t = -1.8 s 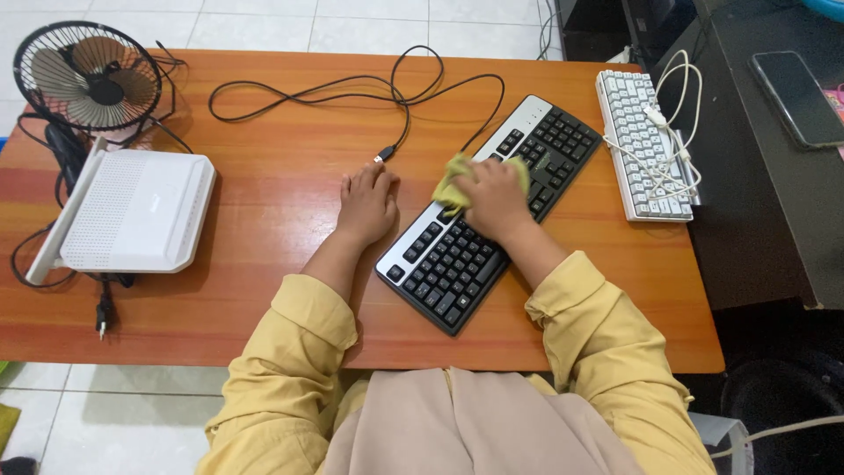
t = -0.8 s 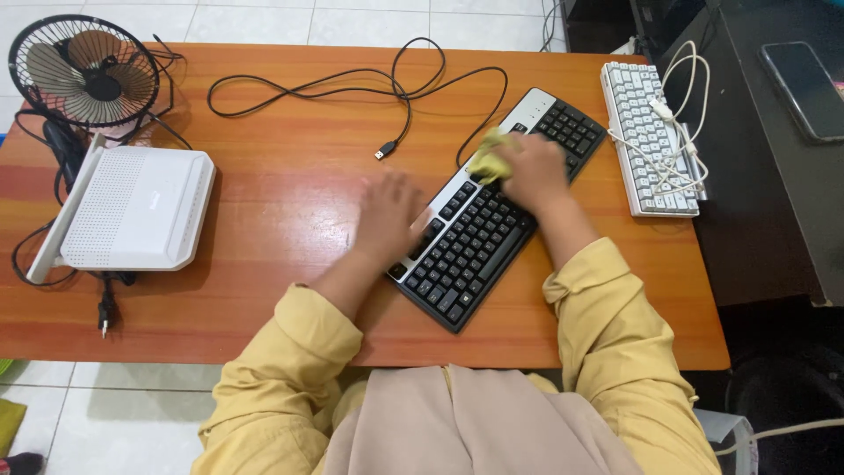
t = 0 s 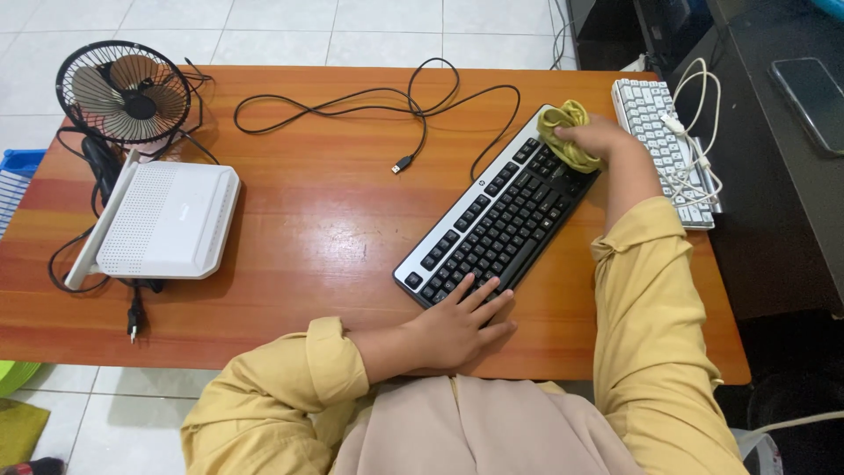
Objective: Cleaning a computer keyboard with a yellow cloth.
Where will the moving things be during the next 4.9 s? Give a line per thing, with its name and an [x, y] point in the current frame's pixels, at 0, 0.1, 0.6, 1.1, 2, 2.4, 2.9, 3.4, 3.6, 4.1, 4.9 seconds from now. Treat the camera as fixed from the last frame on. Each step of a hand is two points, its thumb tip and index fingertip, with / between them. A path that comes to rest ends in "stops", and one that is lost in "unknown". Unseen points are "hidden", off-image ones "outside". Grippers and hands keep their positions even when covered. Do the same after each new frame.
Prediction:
yellow cloth: [567, 135] [571, 131] [587, 153] [574, 245] [550, 181] [542, 175] [481, 219] [565, 227] [610, 187] [573, 178] [572, 189]
black and silver keyboard: [502, 215] [504, 213] [480, 214] [458, 232] [448, 228] stops
left hand: [483, 344]/[512, 320] [482, 353]/[508, 326] [434, 349]/[462, 318] [355, 299]/[380, 272] [473, 268]/[470, 223] [465, 253]/[458, 208] [469, 260]/[453, 211] [473, 266]/[455, 209] stops
right hand: [554, 131]/[561, 121] [561, 129]/[570, 124] [576, 149]/[589, 149] [565, 233]/[576, 233] [537, 213]/[554, 168] [541, 193]/[547, 167] [487, 251]/[478, 221] [584, 259]/[574, 229] [608, 201]/[612, 179] [576, 201]/[583, 172] [576, 234]/[570, 183]

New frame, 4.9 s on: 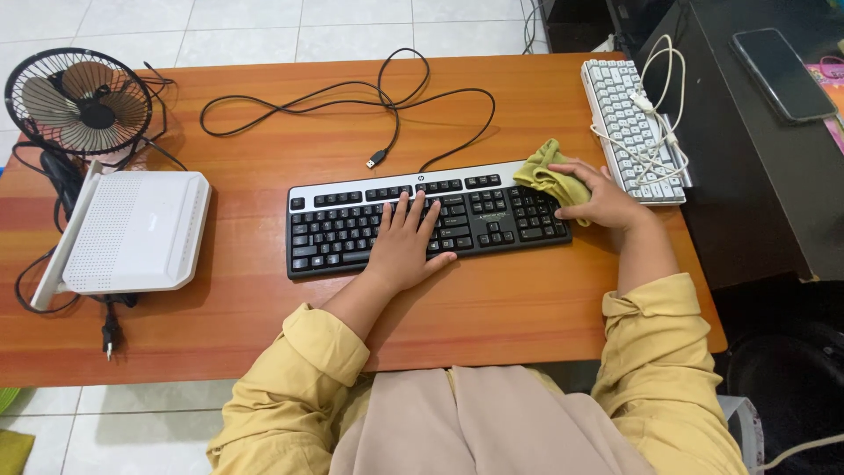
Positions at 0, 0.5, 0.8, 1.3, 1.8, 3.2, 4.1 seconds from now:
right hand: [556, 218]/[546, 168] [554, 183]/[552, 155] [554, 178]/[559, 153] [547, 188]/[554, 153] [551, 198]/[553, 155] [542, 186]/[553, 152] [541, 186]/[553, 151]

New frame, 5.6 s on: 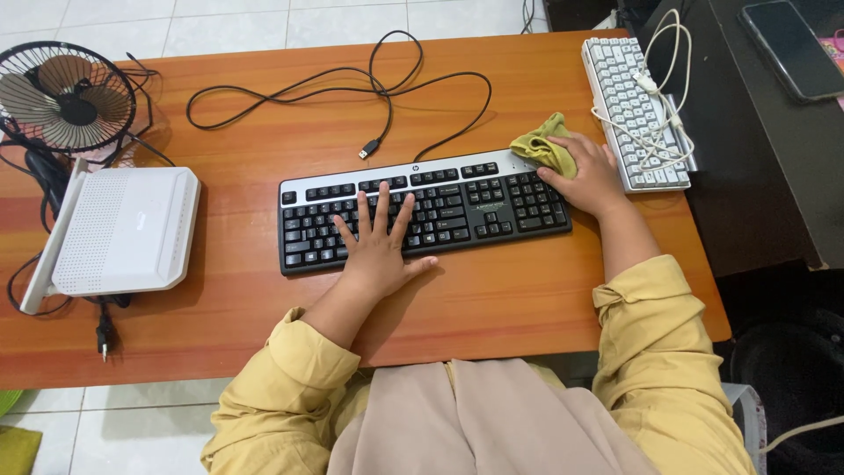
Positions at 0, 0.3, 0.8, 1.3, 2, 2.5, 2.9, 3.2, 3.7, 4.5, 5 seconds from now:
left hand: [438, 266]/[409, 197] [440, 269]/[412, 200] [441, 266]/[412, 199] [442, 269]/[414, 200] [440, 265]/[412, 200] [438, 266]/[414, 201] [436, 269]/[413, 199] [389, 250]/[380, 242] [381, 247]/[381, 241] stops

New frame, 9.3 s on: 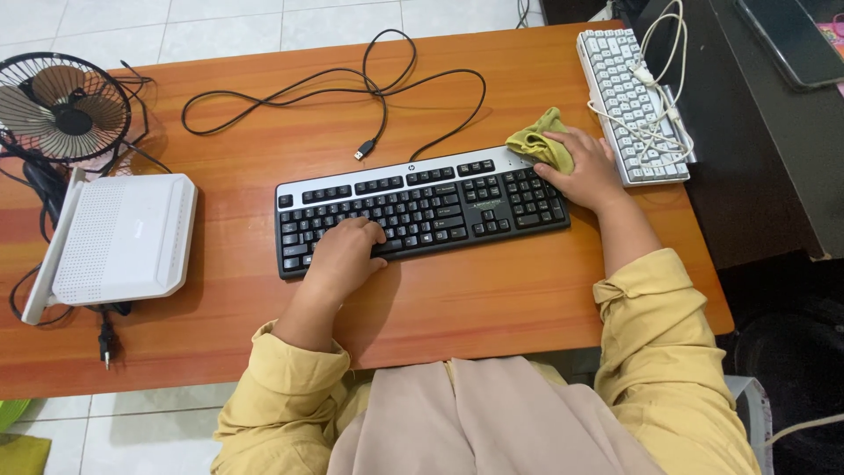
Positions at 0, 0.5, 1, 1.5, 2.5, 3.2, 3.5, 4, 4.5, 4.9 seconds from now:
yellow cloth: [541, 141] [541, 141] [539, 140] [538, 141] [540, 142] [539, 142] [539, 142] [539, 142] [537, 141] [487, 169]
left hand: [380, 265]/[378, 243] [380, 263]/[379, 239] [382, 251]/[378, 243] [382, 252]/[378, 243] [385, 252]/[380, 241] [386, 253]/[386, 244] [386, 255]/[387, 246] [385, 254]/[386, 244] [383, 253]/[386, 246] [389, 256]/[395, 237]
right hand: [535, 168]/[546, 132] [534, 169]/[546, 132] [535, 169]/[546, 132] [534, 169]/[545, 133] [534, 170]/[545, 134] [534, 170]/[546, 133] [534, 169]/[544, 133] [533, 170]/[544, 133] [534, 167]/[542, 135] [488, 196]/[489, 167]

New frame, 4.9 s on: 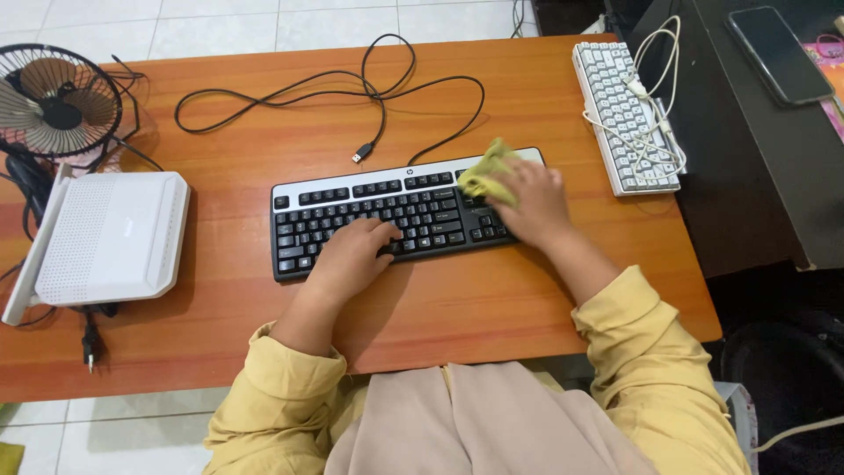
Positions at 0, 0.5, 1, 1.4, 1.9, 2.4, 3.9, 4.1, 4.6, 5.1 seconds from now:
yellow cloth: [488, 174] [448, 211] [519, 158] [452, 212] [451, 212] [526, 149] [531, 146] [531, 145] [515, 145] [516, 130]
left hand: [388, 257]/[395, 238] [435, 268]/[432, 210] [436, 266]/[419, 203] [432, 264]/[412, 204] [431, 265]/[414, 205] [431, 265]/[414, 205] [428, 264]/[413, 205] [428, 265]/[413, 205] [488, 327]/[485, 265] [534, 369]/[563, 329]
right hand: [488, 201]/[490, 172] [475, 234]/[443, 212] [532, 180]/[528, 153] [478, 240]/[448, 217] [480, 227]/[450, 211] [546, 171]/[535, 143] [540, 166]/[539, 141] [538, 164]/[537, 139] [513, 166]/[524, 125] [518, 144]/[523, 121]

